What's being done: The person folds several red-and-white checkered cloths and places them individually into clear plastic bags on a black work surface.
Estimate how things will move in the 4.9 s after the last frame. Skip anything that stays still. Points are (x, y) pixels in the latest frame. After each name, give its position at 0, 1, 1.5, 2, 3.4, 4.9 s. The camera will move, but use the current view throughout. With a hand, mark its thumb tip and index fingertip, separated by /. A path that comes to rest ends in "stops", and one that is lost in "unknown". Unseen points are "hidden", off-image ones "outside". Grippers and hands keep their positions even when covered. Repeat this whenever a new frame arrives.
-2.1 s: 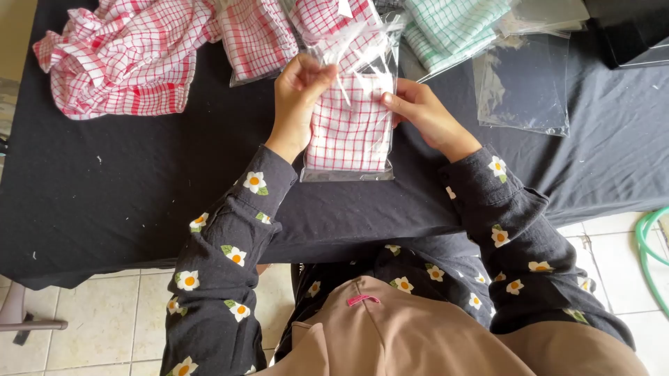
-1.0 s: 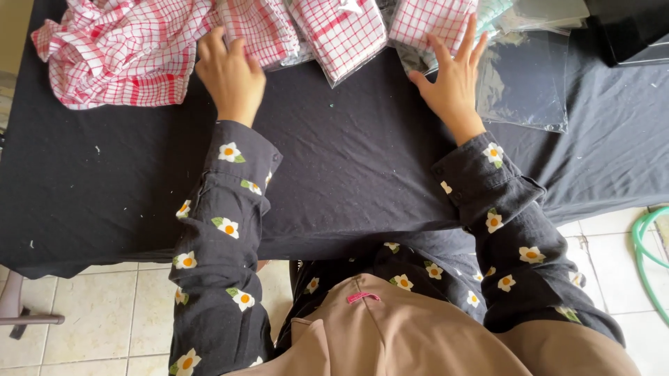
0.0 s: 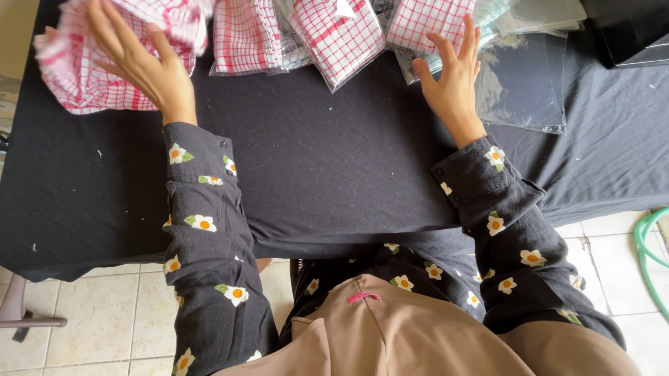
red-and-white checkered cloth: (141, 26) (378, 72) (390, 72) (348, 95) (340, 106) (357, 125)
left hand: (150, 19)/outside (374, 130)/(373, 69) (338, 69)/(330, 69) (181, 27)/(206, 37) (171, 29)/(181, 23) (243, 44)/(258, 63)
right hand: (418, 62)/(427, 37) (382, 90)/(380, 69) (416, 56)/(396, 48) (492, 19)/(465, 27) (416, 158)/(433, 166) (482, 58)/(488, 64)

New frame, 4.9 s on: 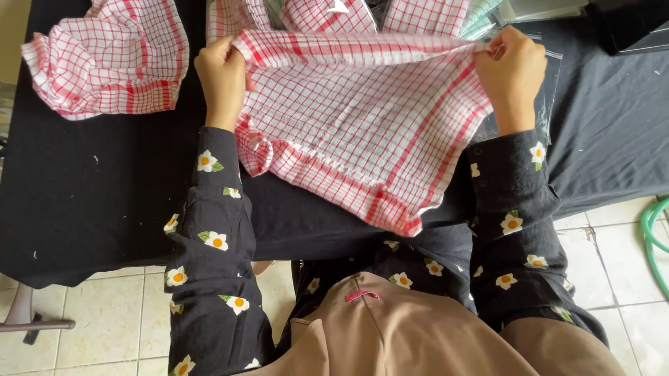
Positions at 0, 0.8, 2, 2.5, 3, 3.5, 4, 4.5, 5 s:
red-and-white checkered cloth: (355, 123) (340, 93) (341, 104) (340, 104) (336, 101) (339, 85) stops
clear plastic bag: (527, 78) (527, 78) (514, 95) (538, 82) stops
left hand: (237, 44)/(253, 64) (202, 57)/(196, 35) (231, 90)/(203, 58) (218, 60)/(199, 53) (212, 55)/(211, 62) (206, 74)/(205, 79) (231, 119)/(218, 110) (204, 77)/(191, 71) (231, 78)/(219, 67)
right hand: (483, 50)/(489, 56) (434, 75)/(435, 45) (459, 128)/(464, 100) (468, 83)/(505, 39) (465, 56)/(470, 61) (465, 74)/(488, 51) (435, 169)/(446, 162) (456, 112)/(461, 95) (455, 60)/(468, 24)

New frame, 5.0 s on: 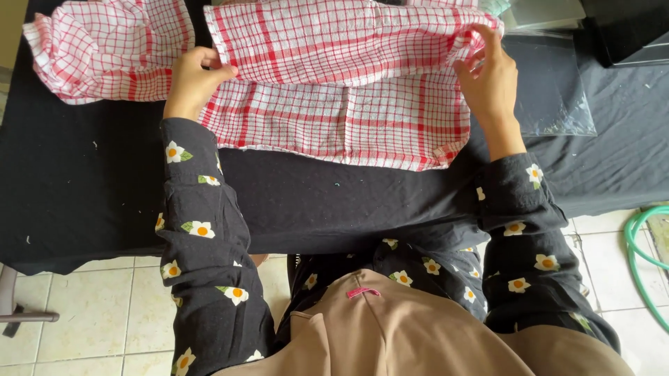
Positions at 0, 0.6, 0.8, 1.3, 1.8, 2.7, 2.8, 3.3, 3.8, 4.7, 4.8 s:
red-and-white checkered cloth: (340, 84) (340, 83) (339, 84) (337, 89) (333, 100) (336, 100) (335, 100) (339, 100) (354, 83) (354, 109) (353, 110)
left hand: (236, 70)/(224, 57) (201, 30)/(211, 48) (204, 41)/(209, 54) (208, 104)/(191, 59) (203, 129)/(194, 92) (207, 40)/(204, 48) (218, 38)/(208, 62) (228, 59)/(230, 39) (221, 28)/(219, 25) (213, 79)/(206, 98) (226, 74)/(206, 95)
right hand: (458, 63)/(472, 28) (460, 59)/(464, 56) (463, 74)/(472, 74) (443, 128)/(439, 118) (462, 154)/(448, 150) (463, 70)/(482, 82) (454, 73)/(471, 81) (461, 85)/(466, 77) (493, 57)/(499, 46) (484, 113)/(479, 108) (489, 118)/(482, 115)

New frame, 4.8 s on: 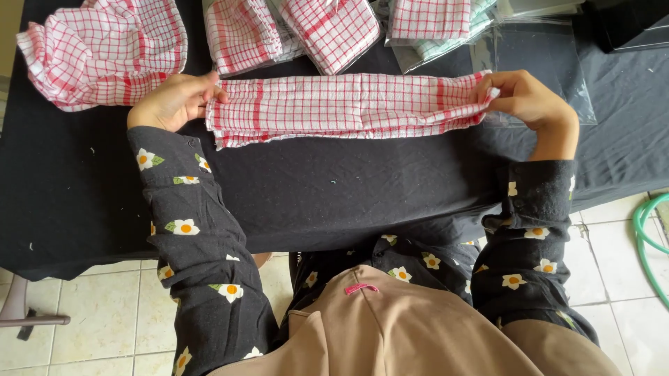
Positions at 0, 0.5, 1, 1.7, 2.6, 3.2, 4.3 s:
red-and-white checkered cloth: (349, 107) (351, 107) (351, 107) (351, 109) (357, 96) (318, 101) (370, 95)
left hand: (219, 75)/(200, 97) (227, 116)/(230, 100) (217, 123)/(232, 92) (232, 110)/(220, 110) (245, 104)/(218, 116) (190, 105)/(176, 83) (353, 135)/(342, 38)
right hand: (488, 110)/(481, 107) (471, 89)/(481, 104) (477, 114)/(472, 88) (465, 96)/(483, 77) (515, 68)/(511, 67) (383, 112)/(384, 82) (342, 76)/(352, 56)

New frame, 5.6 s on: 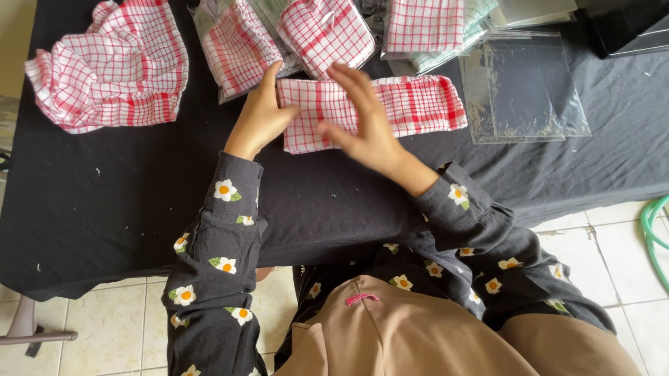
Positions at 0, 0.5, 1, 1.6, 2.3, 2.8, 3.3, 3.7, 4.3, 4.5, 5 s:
red-and-white checkered cloth: (373, 110) (372, 100) (376, 92) (378, 105) (369, 110) (369, 110) (369, 110) (369, 110) (369, 110) (369, 110) (374, 114)
clear plastic bag: (523, 89) (523, 89) (523, 89) (523, 89) (541, 85) (466, 46) (365, 85) (349, 80) (352, 82) (330, 76) (244, 50)
left hand: (295, 107)/(280, 61) (337, 103)/(313, 33) (351, 141)/(361, 83) (376, 152)/(385, 115) (326, 84)/(342, 86) (349, 99)/(346, 73) (349, 96)/(336, 63) (327, 76)/(300, 97) (326, 79)/(333, 58) (327, 82)/(324, 79) (232, 51)/(230, 47)
right hand: (315, 126)/(327, 70) (340, 107)/(326, 51) (415, 81)/(364, 58) (412, 63)/(424, 39) (513, 64)/(513, 65) (436, 37)/(440, 41) (377, 105)/(372, 109) (382, 106)/(377, 96) (388, 79)/(383, 85) (368, 105)/(390, 62) (394, 76)/(388, 89)

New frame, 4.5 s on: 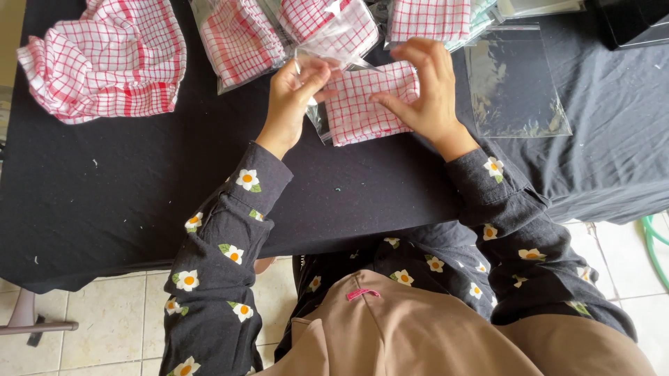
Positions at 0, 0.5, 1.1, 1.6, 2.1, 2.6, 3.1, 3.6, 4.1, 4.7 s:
red-and-white checkered cloth: (373, 102) (377, 107) (379, 120) (393, 124) (389, 70) (374, 83) (360, 108) (364, 102) (365, 100) (359, 81)
clear plastic bag: (332, 68) (244, 40) (228, 49) (242, 48) (257, 51) (242, 45) (297, 37) (311, 38) (316, 40) (311, 36)
left hand: (329, 74)/(326, 71) (231, 40)/(229, 36) (264, 40)/(262, 42) (271, 42)/(268, 44) (277, 45)/(277, 47) (296, 55)/(289, 55) (317, 72)/(304, 25) (330, 76)/(318, 31) (339, 92)/(314, 26) (321, 74)/(308, 33)
right hand: (371, 98)/(395, 54) (397, 68)/(392, 81) (390, 121)/(395, 97) (396, 117)/(379, 106) (401, 77)/(392, 52) (404, 71)/(373, 67) (386, 76)/(354, 89) (387, 72)/(369, 79) (387, 71)/(374, 80) (425, 44)/(366, 68)

